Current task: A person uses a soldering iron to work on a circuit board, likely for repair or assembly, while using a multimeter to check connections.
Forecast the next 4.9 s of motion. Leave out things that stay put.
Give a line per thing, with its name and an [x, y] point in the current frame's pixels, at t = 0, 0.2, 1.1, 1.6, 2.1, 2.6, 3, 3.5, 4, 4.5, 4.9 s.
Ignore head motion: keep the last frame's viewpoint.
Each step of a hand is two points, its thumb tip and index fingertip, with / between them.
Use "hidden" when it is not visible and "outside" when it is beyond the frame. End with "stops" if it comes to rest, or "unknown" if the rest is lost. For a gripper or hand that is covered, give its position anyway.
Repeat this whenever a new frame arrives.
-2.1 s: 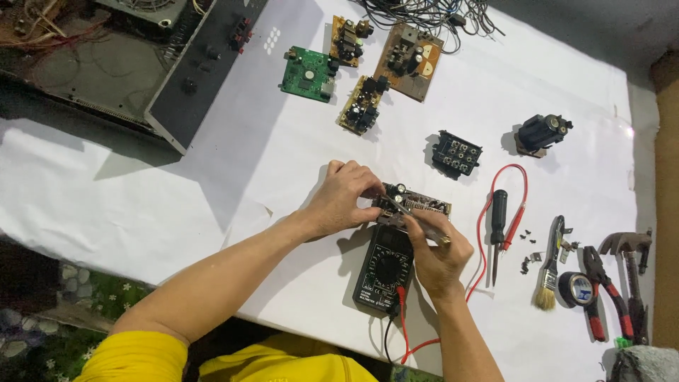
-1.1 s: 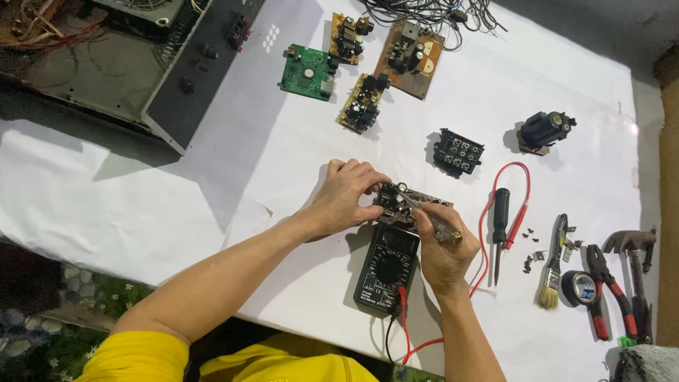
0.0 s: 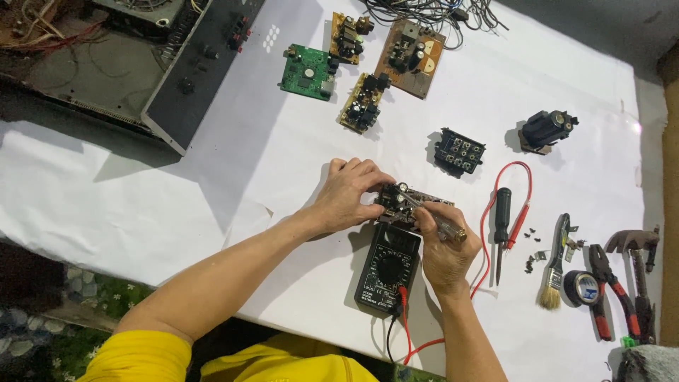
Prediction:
clear-handled tester screwdriver: [432, 214] [432, 214] [426, 216] [425, 215] [427, 215] [427, 214] [468, 203] [452, 199] stops
right hand: [418, 205]/[424, 202] [418, 207]/[424, 203] [413, 206]/[417, 205] [413, 208]/[418, 206] [413, 209]/[417, 206] [414, 209]/[419, 207] [482, 191]/[467, 199] [453, 187]/[446, 191] stops

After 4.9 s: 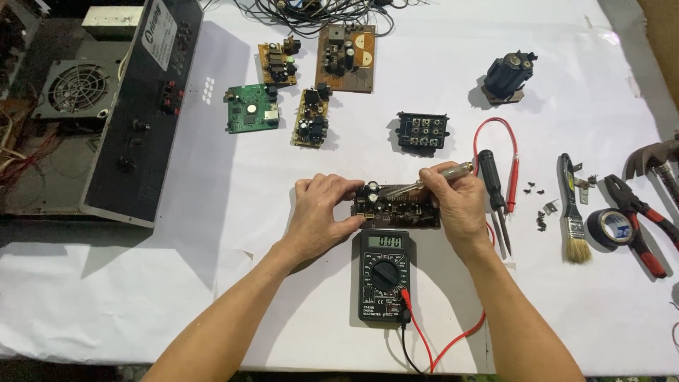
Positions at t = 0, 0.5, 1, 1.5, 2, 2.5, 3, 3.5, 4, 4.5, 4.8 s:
clear-handled tester screwdriver: [429, 183] [428, 184] [427, 185] [425, 187] [423, 187] [426, 187] [414, 194] [422, 190] stops
right hand: [422, 171]/[423, 178] [421, 172]/[422, 180] [417, 174]/[419, 182] [415, 176]/[416, 184] [411, 183]/[410, 184] [418, 181]/[415, 183] [401, 195]/[398, 192] [411, 186]/[410, 186] stops

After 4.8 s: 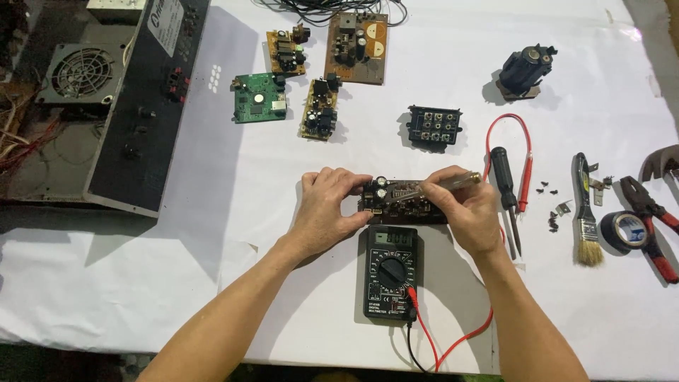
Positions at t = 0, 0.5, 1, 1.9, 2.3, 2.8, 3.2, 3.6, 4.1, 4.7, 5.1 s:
clear-handled tester screwdriver: [433, 190] [430, 194] [428, 195] [432, 189] [425, 195] [416, 211] [418, 213] [417, 212] [422, 210] [513, 188] [492, 182]
left hand: [374, 215]/[370, 180] [373, 216]/[370, 180] [375, 215]/[370, 179] [373, 216]/[370, 180] [374, 216]/[370, 180] [374, 217]/[370, 179] [374, 215]/[369, 179] [373, 215]/[370, 179] [367, 215]/[366, 175] [345, 199]/[348, 188] [340, 198]/[334, 196]
right hand: [426, 185]/[425, 187] [418, 190]/[417, 189] [416, 190]/[415, 190] [422, 181]/[421, 184] [411, 192]/[414, 190] [398, 205]/[401, 206] [397, 212]/[399, 209] [396, 211]/[398, 207] [402, 206]/[404, 206] [511, 169]/[485, 176] [504, 169]/[476, 164]

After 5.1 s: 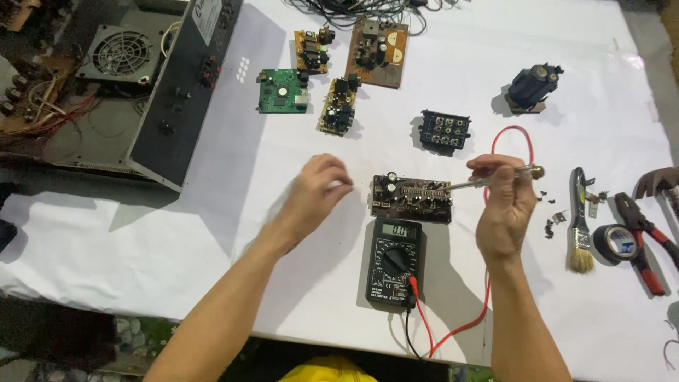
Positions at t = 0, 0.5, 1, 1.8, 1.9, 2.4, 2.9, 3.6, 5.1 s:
clear-handled tester screwdriver: [495, 179] [454, 189] [436, 194] [430, 199] [424, 197] [418, 199] [422, 202] [418, 206] [462, 197]
left hand: [353, 186]/[348, 185] [135, 314]/[136, 273] [377, 215]/[379, 169] [382, 205]/[380, 172] stops
right hand: [507, 167]/[482, 163] [462, 177]/[450, 177] [433, 185]/[426, 187] [424, 192]/[420, 193] [414, 193]/[412, 193] [409, 201]/[408, 194] [414, 199]/[413, 197] [404, 203]/[406, 199] [451, 192]/[456, 188]

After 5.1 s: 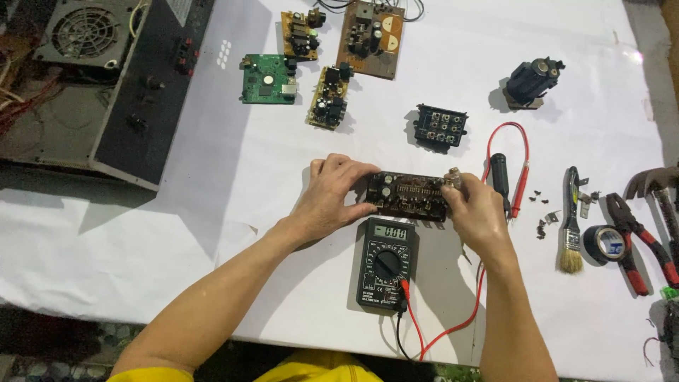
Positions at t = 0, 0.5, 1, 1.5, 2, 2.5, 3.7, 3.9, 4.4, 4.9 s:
dark brown circuit board: [408, 196] [355, 214] [241, 226] [401, 188] [404, 196] stops
clear-handled tester screwdriver: [457, 196] [414, 201] [457, 205] [483, 187] [445, 185] [439, 192] [429, 201] [424, 202] [429, 200] [432, 196]
left hand: [375, 208]/[377, 172] [332, 222]/[332, 198] [215, 266]/[196, 221] [388, 181]/[382, 167] [372, 206]/[383, 168] stops
right hand: [447, 192]/[451, 187] [388, 210]/[391, 205] [447, 179]/[433, 179] [520, 165]/[479, 167] [446, 175]/[442, 173] [431, 191]/[429, 186] [420, 197]/[417, 194] [415, 199]/[411, 195] [418, 195]/[415, 189] [419, 202]/[428, 187]

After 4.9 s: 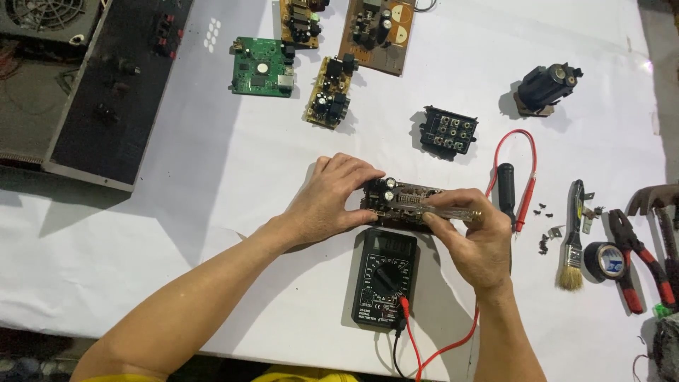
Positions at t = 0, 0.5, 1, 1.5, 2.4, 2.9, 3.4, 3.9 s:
clear-handled tester screwdriver: [438, 210] [442, 212] [440, 211] [442, 211] [446, 207] [439, 208] [440, 210] [558, 208]
right hand: [424, 216]/[435, 201] [426, 216]/[435, 206] [423, 220]/[433, 202] [419, 216]/[429, 207] [429, 211]/[434, 197] [428, 207]/[430, 200] [427, 208]/[431, 204] [547, 193]/[556, 204]

